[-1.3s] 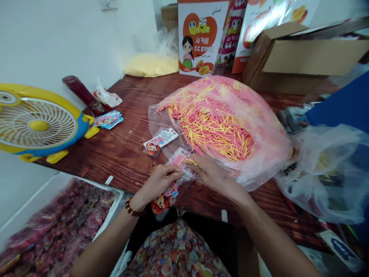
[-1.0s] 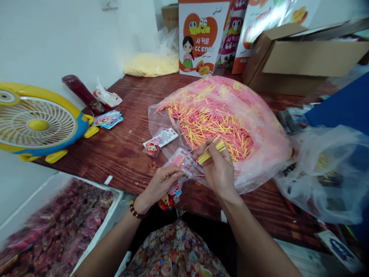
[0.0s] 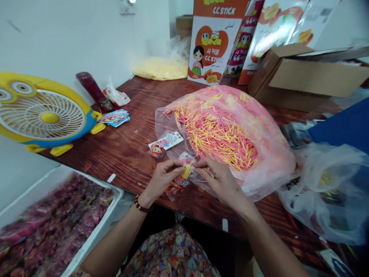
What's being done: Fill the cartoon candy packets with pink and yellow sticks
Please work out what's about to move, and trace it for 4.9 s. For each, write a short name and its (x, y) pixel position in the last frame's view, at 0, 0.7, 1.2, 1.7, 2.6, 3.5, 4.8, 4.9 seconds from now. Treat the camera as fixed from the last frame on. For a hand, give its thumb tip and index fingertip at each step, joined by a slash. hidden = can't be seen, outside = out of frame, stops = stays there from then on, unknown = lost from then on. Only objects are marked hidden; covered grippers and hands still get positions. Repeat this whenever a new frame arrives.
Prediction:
cartoon candy packet: (181, 178) (185, 170) (192, 170) stops
cartoon candy packet: (165, 144) (165, 144) (165, 144) (165, 144) (165, 144) (171, 140) (159, 142) (158, 142)
bunch of pink and yellow sticks: (187, 172) (182, 164) stops
left hand: (183, 169)/(184, 170) (178, 161)/(179, 156) (168, 141)/(166, 136) (217, 163)/(218, 162) (220, 169)/(222, 168) (181, 145)/(182, 140) (160, 132)/(159, 133) (160, 131)/(158, 131)
right hand: (195, 171)/(191, 165) (196, 158)/(195, 161) (259, 159)/(254, 161) (230, 159)/(227, 162) (229, 156)/(228, 158) stops

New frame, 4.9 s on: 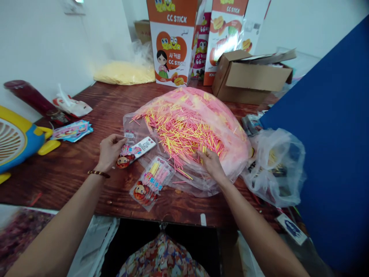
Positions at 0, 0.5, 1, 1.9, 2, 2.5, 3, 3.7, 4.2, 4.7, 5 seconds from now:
cartoon candy packet: (126, 151) (140, 178) (167, 190) (161, 196) (161, 196) (164, 197) (170, 195) (159, 204) (154, 199) (155, 199) (163, 202)
bunch of pink and yellow sticks: (202, 151) (206, 153) (201, 156) (203, 180) (203, 179) (200, 157) (193, 159) (181, 173) (181, 148) (192, 151) (178, 169)
left hand: (127, 139)/(125, 140) (145, 159)/(140, 157) (165, 174)/(163, 174) (161, 179)/(159, 179) (162, 179)/(159, 179) (166, 179)/(163, 178) (178, 176)/(174, 180) (172, 185)/(169, 192) (167, 182)/(165, 190) (168, 181)/(164, 190) (174, 183)/(169, 188)
right hand: (198, 151)/(199, 157) (199, 152)/(196, 154) (198, 158)/(197, 158) (208, 178)/(204, 181) (206, 178)/(203, 180) (196, 156)/(195, 157) (186, 165)/(186, 164) (178, 176)/(180, 182) (179, 154)/(180, 155) (187, 153)/(188, 157) (179, 174)/(176, 174)

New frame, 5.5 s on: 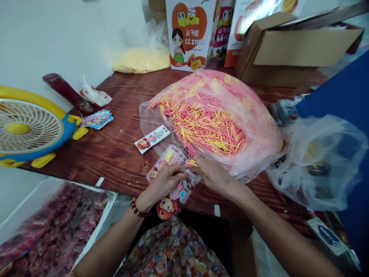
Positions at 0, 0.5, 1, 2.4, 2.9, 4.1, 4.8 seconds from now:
cartoon candy packet: (164, 162) (164, 162) (164, 162) (164, 162) (164, 162) (162, 175) (166, 180)
cartoon candy packet: (178, 192) (178, 187) (180, 183) (189, 166) (183, 155) (169, 168) (169, 176)
bunch of pink and yellow sticks: (191, 163) (213, 150) (210, 153) (193, 161) (189, 152) (169, 159) (173, 168)
left hand: (188, 174)/(185, 180) (188, 172)/(188, 177) (189, 169)/(190, 174) (191, 156)/(193, 155) (182, 150)/(187, 147) (168, 162)/(169, 155) (174, 175)/(170, 165)
right hand: (196, 168)/(192, 171) (205, 154)/(204, 155) (208, 146)/(202, 149) (198, 148)/(186, 145) (199, 150)/(196, 152) (183, 168)/(185, 163) (177, 177)/(175, 166)

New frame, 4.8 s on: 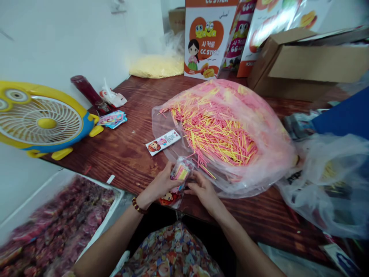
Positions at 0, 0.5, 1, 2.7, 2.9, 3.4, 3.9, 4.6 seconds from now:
cartoon candy packet: (176, 185) (164, 187) (139, 189) hidden hidden hidden hidden hidden
cartoon candy packet: (178, 180) (166, 182) (149, 181) outside outside hidden hidden hidden
cartoon candy packet: (177, 186) (166, 187) (147, 187) hidden hidden hidden hidden hidden
bunch of pink and yellow sticks: (182, 173) (166, 174) (147, 182) outside outside hidden hidden hidden
left hand: (184, 180)/(180, 169) (167, 182)/(165, 166) (143, 191)/(144, 174) unknown
right hand: (187, 183)/(184, 171) (169, 182)/(170, 170) (145, 194)/(150, 178) outside outside (90, 235)/(84, 240) (164, 157)/(160, 154) (171, 154)/(166, 146)

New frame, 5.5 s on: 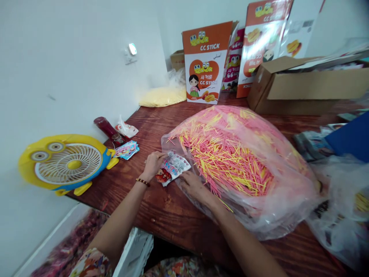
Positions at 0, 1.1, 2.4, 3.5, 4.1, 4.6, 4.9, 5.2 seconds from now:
cartoon candy packet: (170, 168) (187, 205) (237, 226) (243, 218) (242, 218) (244, 220) (245, 218) (245, 218)
left hand: (165, 156)/(168, 157) (195, 194)/(193, 197) (250, 218)/(249, 218) (251, 208)/(248, 210) (245, 212)/(246, 215) stops
right hand: (181, 180)/(177, 177) (198, 189)/(198, 192) (271, 207)/(275, 213) (264, 202)/(262, 202) (265, 211)/(260, 207) (261, 198)/(259, 197) (259, 196)/(259, 197) (257, 196)/(255, 195)

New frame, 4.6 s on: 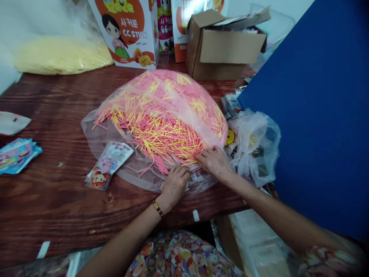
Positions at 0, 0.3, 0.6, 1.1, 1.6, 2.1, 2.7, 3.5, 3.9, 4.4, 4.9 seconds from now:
cartoon candy packet: (191, 180) (191, 178) (192, 178) (192, 179) (171, 190) (150, 193) (149, 194) (153, 191) (153, 190) (156, 187) (158, 182)
bunch of pink and yellow sticks: hidden hidden hidden (194, 157) (189, 139) (177, 153) (170, 155) (168, 163) (166, 163) (178, 146) (174, 149)
left hand: (189, 177)/(191, 178) (188, 177)/(191, 178) (189, 177)/(191, 178) (190, 177)/(191, 179) (176, 183)/(181, 183) (150, 184)/(153, 182) (148, 181)/(149, 180) (158, 174)/(157, 177) (157, 174)/(158, 180) (157, 172)/(161, 174) (159, 169)/(163, 169)
right hand: (199, 160)/(198, 159) (198, 158)/(198, 158) (197, 158)/(196, 158) (199, 155)/(197, 154) (182, 144)/(186, 145) (172, 156)/(171, 156) (167, 158)/(168, 161) (165, 162)/(168, 165) (165, 163)/(168, 165) (176, 142)/(170, 140) (166, 153)/(160, 151)

